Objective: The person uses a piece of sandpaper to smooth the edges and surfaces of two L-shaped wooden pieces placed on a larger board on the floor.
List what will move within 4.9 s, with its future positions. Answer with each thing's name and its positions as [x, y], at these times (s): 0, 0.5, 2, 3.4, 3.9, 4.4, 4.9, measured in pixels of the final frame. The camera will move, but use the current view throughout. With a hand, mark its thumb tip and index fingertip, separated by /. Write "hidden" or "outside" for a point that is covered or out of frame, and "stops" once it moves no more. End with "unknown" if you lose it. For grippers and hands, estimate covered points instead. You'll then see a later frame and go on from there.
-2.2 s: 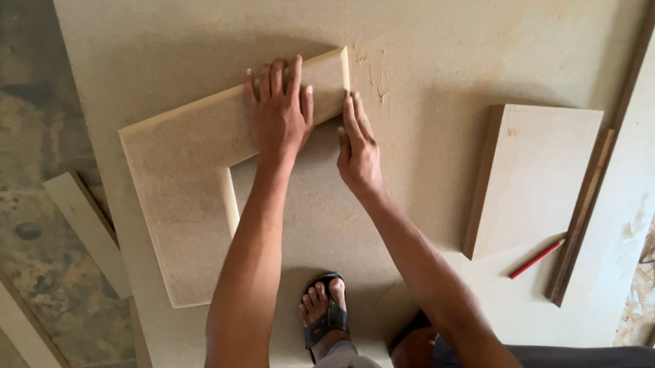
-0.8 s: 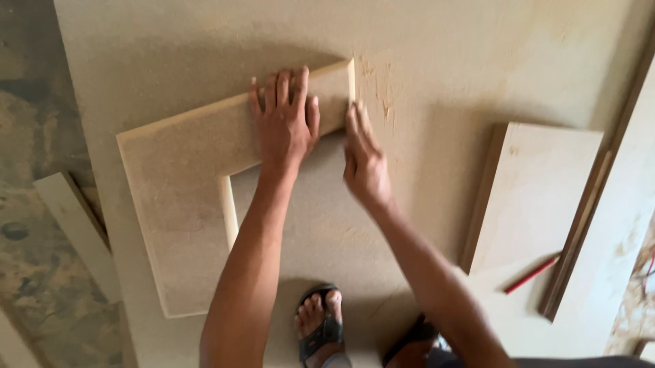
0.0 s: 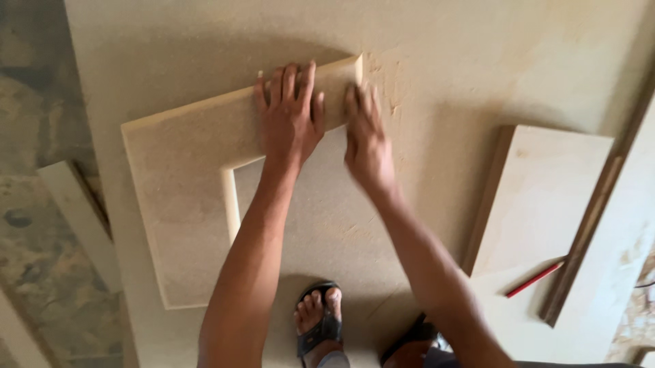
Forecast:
folded dark brown sandpaper: [354, 95] [356, 66] [352, 61] [352, 94] [359, 107] [358, 60] [359, 83]
right hand: [357, 121]/[353, 92] [357, 89]/[358, 58] [356, 93]/[353, 61] [356, 123]/[357, 93] [366, 121]/[365, 92] [366, 83]/[366, 54] [364, 99]/[363, 67]

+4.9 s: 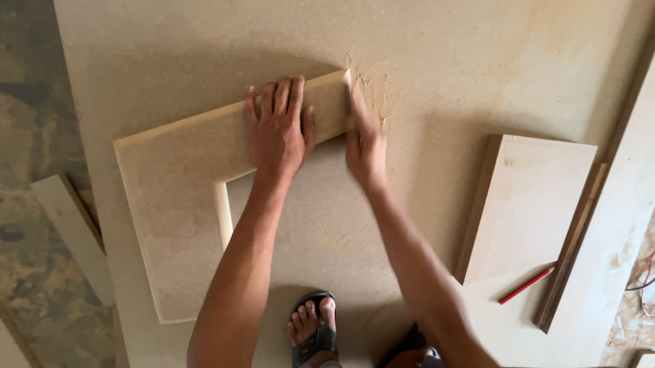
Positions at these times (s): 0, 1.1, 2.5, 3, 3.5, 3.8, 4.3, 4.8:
L-shaped wooden panel: [195, 169] [196, 166] [200, 172] [201, 172] [198, 169] [218, 156] [206, 164] [194, 134]
folded dark brown sandpaper: [350, 99] [351, 116] [346, 122] [365, 131] [362, 144] [430, 139] [432, 164] [348, 195]
left hand: [309, 108]/[297, 80] [311, 100]/[298, 71] [311, 104]/[298, 75] [309, 105]/[295, 74] [316, 105]/[300, 74] [347, 156]/[350, 134] [310, 200]/[302, 176] [284, 150]/[264, 125]
right hand: [355, 114]/[354, 84] [361, 143]/[356, 105] [353, 144]/[347, 114] [375, 159]/[373, 130] [377, 158]/[365, 137] [445, 157]/[444, 130] [439, 172]/[442, 168] [356, 198]/[349, 180]

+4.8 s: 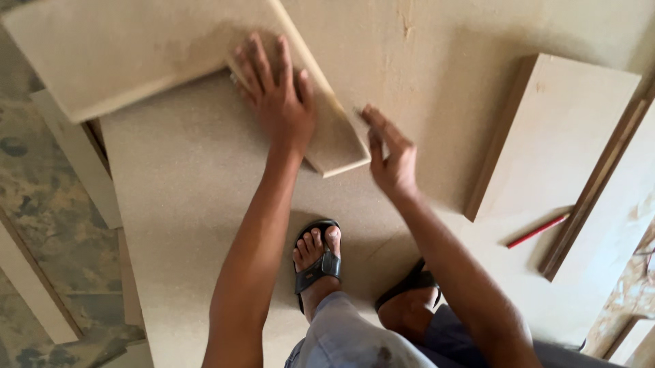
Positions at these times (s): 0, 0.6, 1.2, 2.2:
L-shaped wooden panel: [201, 43] [209, 20] [205, 14] [215, 11]
folded dark brown sandpaper: [368, 121] outside hidden [380, 63]
left hand: [299, 73]/[279, 40] [295, 72]/[279, 35] [298, 65]/[277, 24] [267, 135]/[259, 111]
right hand: [375, 127]/[369, 107] outside [313, 53]/[311, 15] [309, 155]/[328, 112]

